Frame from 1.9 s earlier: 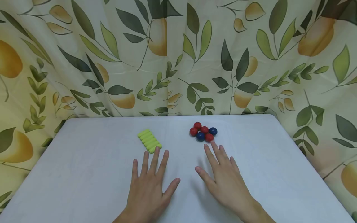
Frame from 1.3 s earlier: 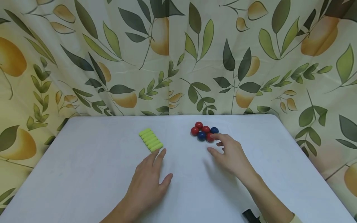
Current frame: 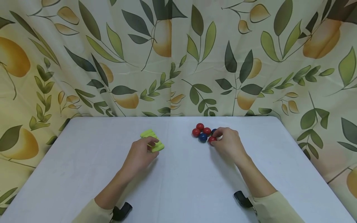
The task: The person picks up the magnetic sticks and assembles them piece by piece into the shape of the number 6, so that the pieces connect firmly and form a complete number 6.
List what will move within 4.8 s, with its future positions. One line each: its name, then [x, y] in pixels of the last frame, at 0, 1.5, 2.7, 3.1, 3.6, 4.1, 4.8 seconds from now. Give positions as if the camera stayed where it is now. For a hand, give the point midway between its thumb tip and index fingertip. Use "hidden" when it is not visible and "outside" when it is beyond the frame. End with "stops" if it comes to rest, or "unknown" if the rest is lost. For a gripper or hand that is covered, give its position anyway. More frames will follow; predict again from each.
red magnetic ball: [212, 141] [214, 144] [214, 146] [210, 148] [204, 152] [201, 156] [200, 158]
lime green magnetic stick: [158, 148] [159, 151] [169, 153] [175, 155] [181, 155] [184, 156] [188, 158]
left hand: [165, 148] [164, 151] [175, 155] [181, 155] [188, 156] [191, 156] [195, 158]
right hand: [218, 139] [219, 142] [220, 144] [216, 146] [210, 151] [207, 155] [205, 157]

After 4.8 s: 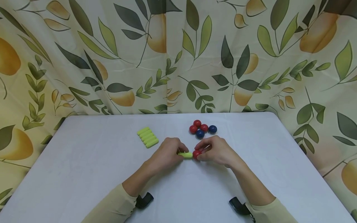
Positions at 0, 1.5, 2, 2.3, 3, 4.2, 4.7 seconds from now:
red magnetic ball: [193, 129] [193, 129] [193, 129] [193, 129] [191, 131] [181, 136] [175, 142]
left hand: [192, 155] [190, 156] [189, 145] [193, 137] [197, 132] [189, 137] [183, 144]

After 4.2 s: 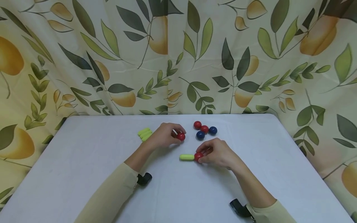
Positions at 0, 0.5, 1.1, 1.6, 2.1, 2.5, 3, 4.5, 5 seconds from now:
red magnetic ball: [181, 137] [175, 143] [172, 151] [173, 154] [173, 155] stops
left hand: [190, 138] [184, 145] [181, 152] [181, 154] [182, 156] [182, 156] [184, 157] [162, 141] [163, 144]

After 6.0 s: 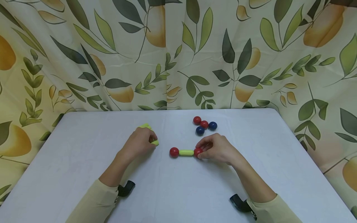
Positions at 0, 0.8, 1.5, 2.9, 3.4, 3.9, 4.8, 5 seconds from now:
lime green magnetic stick: [155, 144] [157, 153] [164, 163] [173, 164] stops
left hand: [162, 143] [166, 150] [173, 161] [179, 157] [179, 157] [179, 154] stops

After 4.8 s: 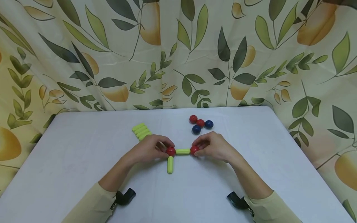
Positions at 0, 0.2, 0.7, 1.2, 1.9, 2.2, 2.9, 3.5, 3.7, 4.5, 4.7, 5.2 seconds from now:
blue magnetic ball: [196, 129] [196, 129] [196, 129] [196, 129] [197, 134] [198, 135] [201, 138] [187, 161] [185, 166] [175, 179] [174, 178] [171, 177]
right hand: [199, 150] [199, 150] [207, 138] [204, 130] [203, 133] [204, 135] [207, 138] [193, 161] [190, 167] [180, 179] [179, 178] [178, 176]

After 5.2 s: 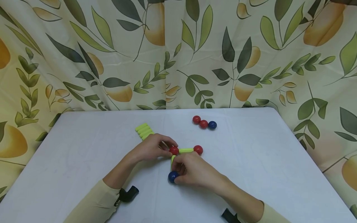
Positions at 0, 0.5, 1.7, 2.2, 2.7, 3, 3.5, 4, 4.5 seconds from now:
right hand: [180, 177] [180, 177] [203, 148] [203, 151] [203, 151] [203, 151] [203, 150] [203, 148] [202, 146]

